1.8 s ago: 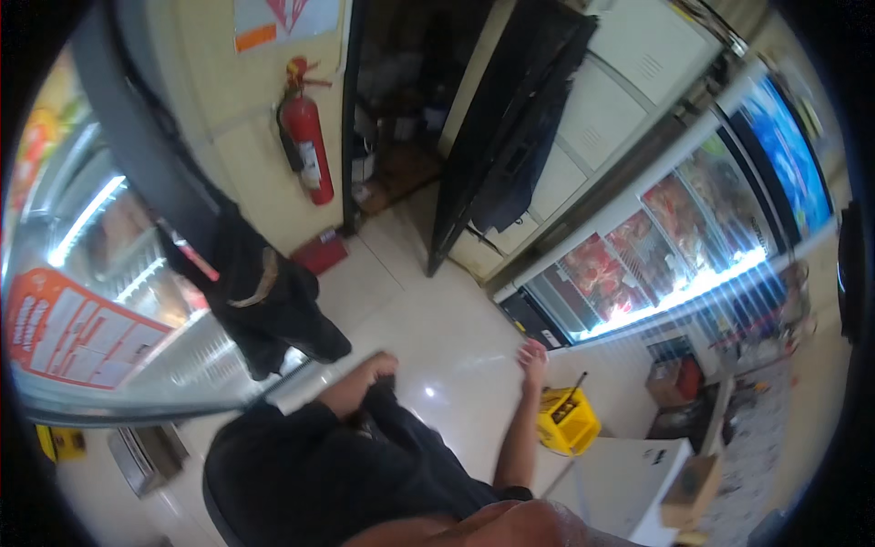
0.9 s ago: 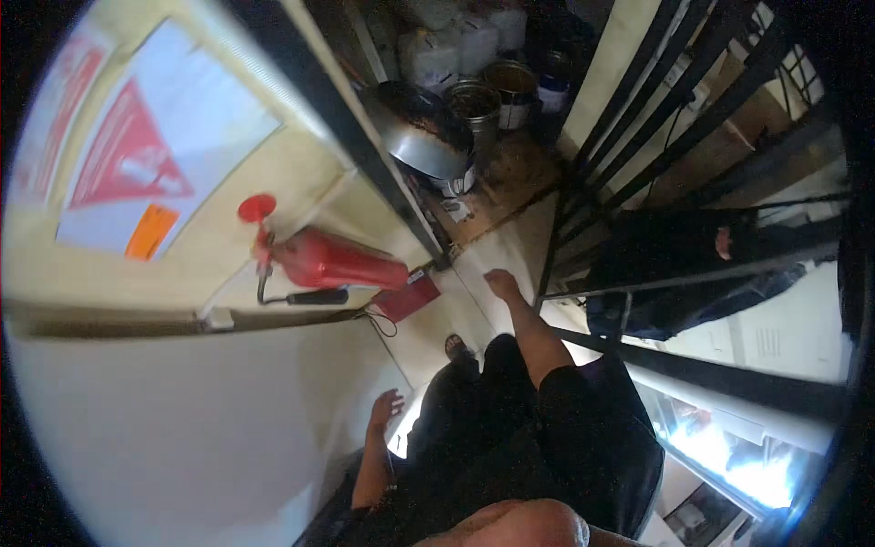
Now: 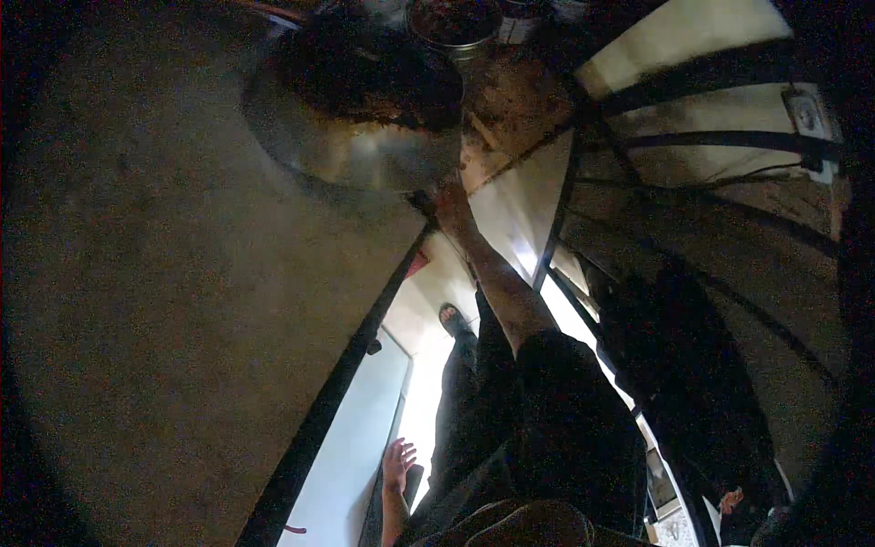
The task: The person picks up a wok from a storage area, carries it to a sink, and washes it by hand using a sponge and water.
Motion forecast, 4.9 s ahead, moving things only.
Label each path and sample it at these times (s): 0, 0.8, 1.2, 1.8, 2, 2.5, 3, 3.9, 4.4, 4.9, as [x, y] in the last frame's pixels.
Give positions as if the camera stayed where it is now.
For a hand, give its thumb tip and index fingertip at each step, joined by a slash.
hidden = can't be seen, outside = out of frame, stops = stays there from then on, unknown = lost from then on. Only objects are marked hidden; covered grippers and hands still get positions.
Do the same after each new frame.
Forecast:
large metal wok: [358, 109] [383, 66] [447, 72] [500, 298] [482, 352] [445, 421] [448, 474] [467, 506] [462, 518] [454, 526]
black barred metal gate: [690, 226] [690, 226] [690, 226] [690, 226] [690, 226] [690, 226] [690, 226] [575, 121] [502, 148] [442, 253]
left hand: [398, 443]/[404, 439] [412, 439]/[417, 435] [406, 434]/[412, 427] [428, 441]/[430, 427] [465, 460]/[458, 446] [469, 445]/[462, 430] [464, 495]/[459, 489] [481, 521]/[477, 515] [480, 541]/[481, 539] [467, 541]/[470, 536]
right hand: [436, 190]/[432, 185] [441, 109]/[461, 128] [519, 23]/[517, 50] [611, 278]/[568, 297] [584, 372]/[549, 374] [468, 441]/[456, 442] [644, 426]/[634, 417] [433, 367]/[450, 332] [355, 299]/[376, 266] [411, 460]/[412, 461]

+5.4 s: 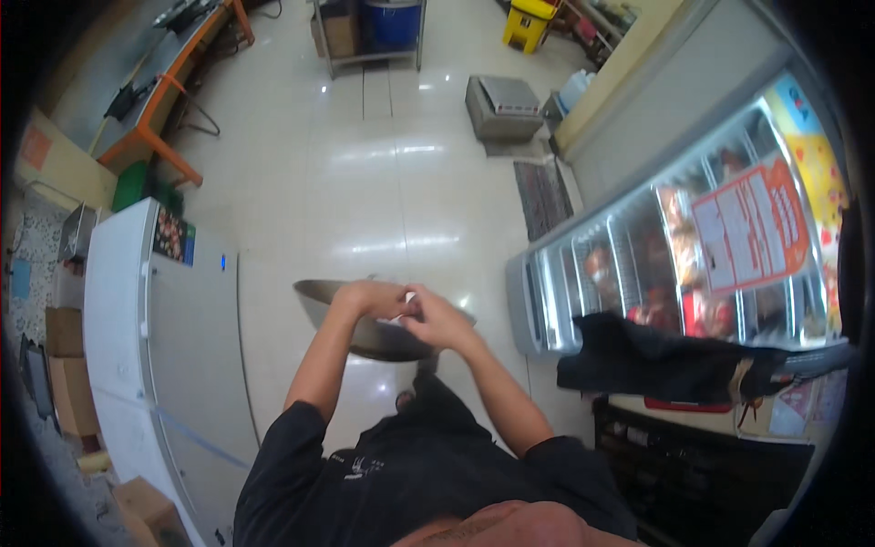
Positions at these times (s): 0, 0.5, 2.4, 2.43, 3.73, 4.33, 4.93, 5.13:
large metal wok: [380, 328] [368, 167] outside outside [610, 11] [614, 16] stops
left hand: [415, 307]/[409, 301] [254, 90]/[259, 92] outside outside outside [623, 10]/[623, 12] [621, 21]/[620, 22] [621, 21]/[620, 23]
right hand: [403, 321]/[404, 297] [364, 132]/[376, 141] [531, 23]/[524, 18] [536, 24]/[528, 20] [633, 48]/[630, 49] [626, 47]/[622, 48] [619, 45]/[615, 46] [617, 44]/[614, 47]

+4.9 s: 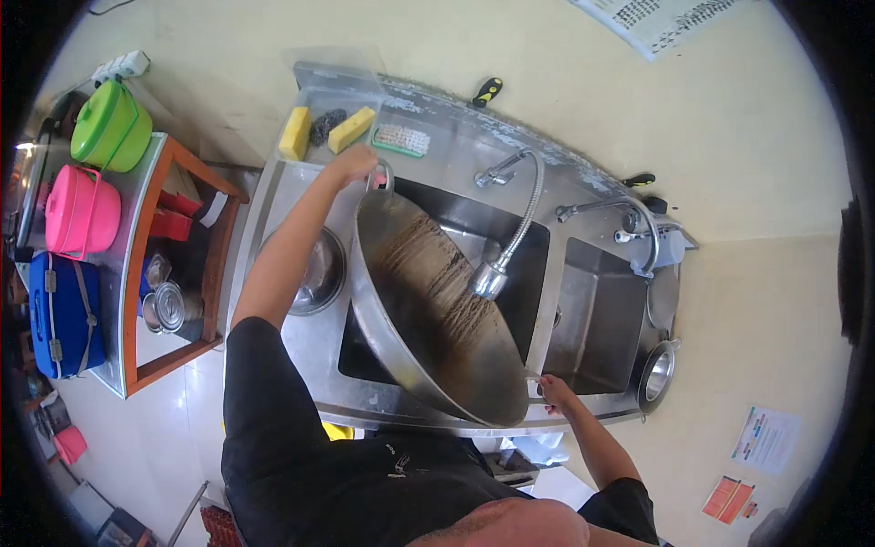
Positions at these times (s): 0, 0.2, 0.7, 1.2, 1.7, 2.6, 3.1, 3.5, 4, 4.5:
flexible spray faucet: [507, 253] [507, 253] [507, 253] [507, 253] [507, 253] [507, 253] [507, 253] [471, 227] [470, 207] [482, 222]
left hand: [374, 163]/[378, 170] [377, 166]/[383, 173] [358, 164]/[359, 155] [294, 371]/[297, 359] [324, 477]/[323, 467] [364, 512]/[364, 506] [333, 472]/[333, 464] [338, 455]/[339, 447] [357, 441]/[356, 430] [397, 407]/[383, 389]
right hand: [540, 378]/[534, 384] [536, 382]/[532, 386] [529, 389]/[530, 389] [534, 320]/[532, 323] [500, 168]/[497, 162] [495, 184]/[497, 173] [501, 189]/[506, 171] [445, 213]/[438, 210] [446, 206]/[447, 201] [459, 225]/[460, 216]

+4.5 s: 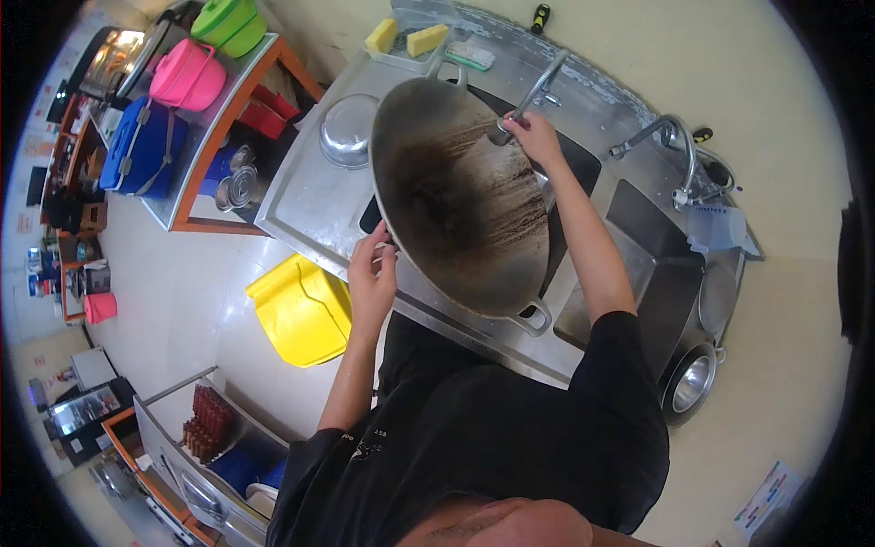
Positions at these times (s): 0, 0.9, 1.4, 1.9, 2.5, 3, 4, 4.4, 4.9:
large metal wok: [459, 200] [455, 202] [450, 209] [462, 212] [463, 218] [458, 202] stops
left hand: [390, 248]/[384, 224] [413, 60]/[420, 66] [434, 60]/[446, 72] [450, 56]/[456, 88] [415, 63]/[428, 67] [344, 162]/[353, 157] [307, 248]/[312, 240] [305, 210]/[309, 203] [419, 46]/[411, 35]
right hand: [505, 122]/[510, 119] [505, 333]/[524, 338] [519, 353]/[535, 351] [531, 364]/[554, 367] [535, 357]/[550, 359] [583, 301]/[582, 293] [561, 108]/[565, 102] [563, 109]/[569, 109] [561, 182]/[558, 176]

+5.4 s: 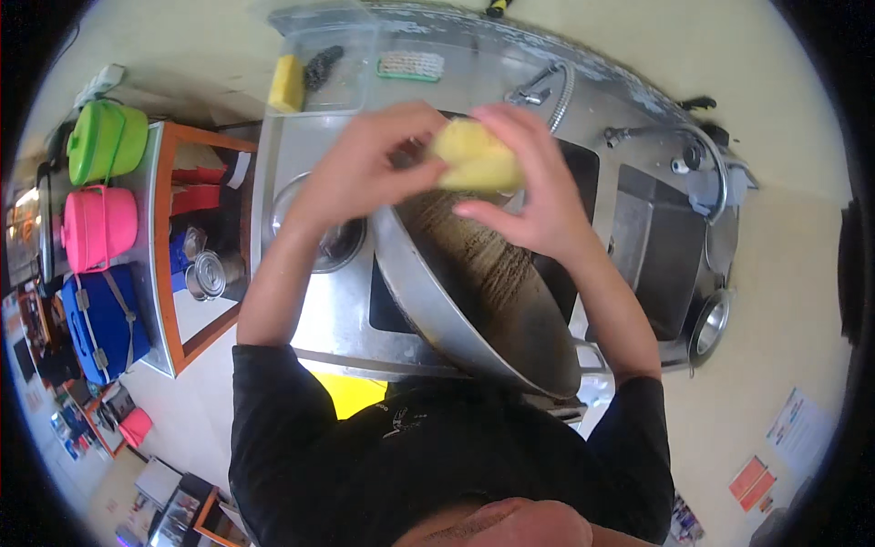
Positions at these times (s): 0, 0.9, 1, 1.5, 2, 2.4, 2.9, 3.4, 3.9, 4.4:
yellow sponge: [477, 157] [503, 281] [504, 289] [514, 224] [522, 241] [449, 166] [323, 62] stops
steel wool scourer: [323, 67] [323, 67] [323, 67] [330, 55] [372, 82] [447, 137] [331, 88] [572, 124] [564, 115] [550, 106]
left hand: [429, 157]/[437, 129] [258, 258]/[265, 248] [262, 249]/[268, 239] [347, 64]/[342, 50] [439, 139]/[446, 140] [436, 153]/[453, 143] [326, 89]/[328, 68] [236, 273]/[247, 251] [321, 349]/[320, 340] [336, 345]/[336, 338]
right hand: [486, 190]/[492, 122] [487, 319]/[482, 314] [504, 291]/[498, 281] [505, 223]/[517, 204] [510, 222]/[509, 208] [452, 289]/[451, 297] [353, 95]/[356, 55] [574, 115]/[571, 101] [555, 123]/[556, 93] [548, 115]/[539, 90]

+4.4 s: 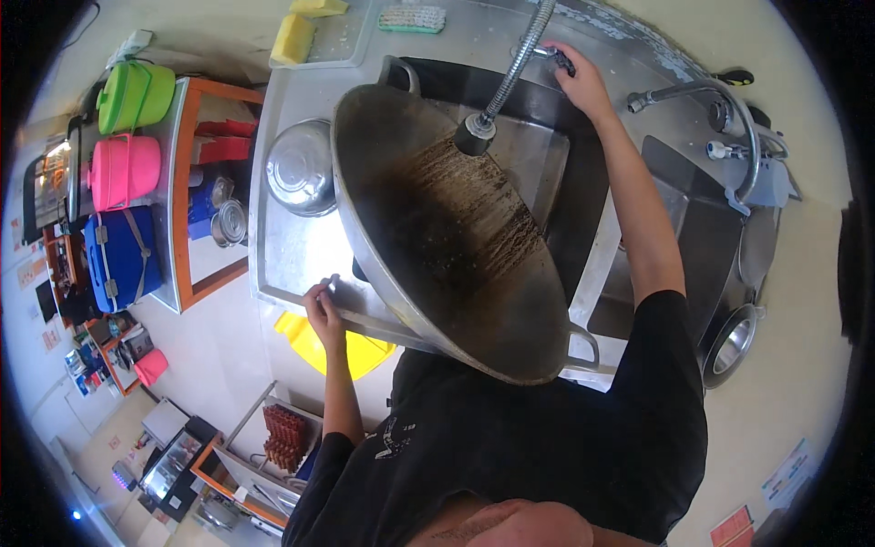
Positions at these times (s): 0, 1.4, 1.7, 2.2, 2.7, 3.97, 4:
steel wool scourer: [563, 63] hidden hidden [379, 170] [349, 137] hidden hidden
right hand: [560, 72]/[550, 45] [458, 219]/[456, 213] [470, 203]/[469, 200] [386, 163]/[385, 156] [356, 130]/[363, 120] [535, 215]/[527, 207] [536, 210]/[528, 202]

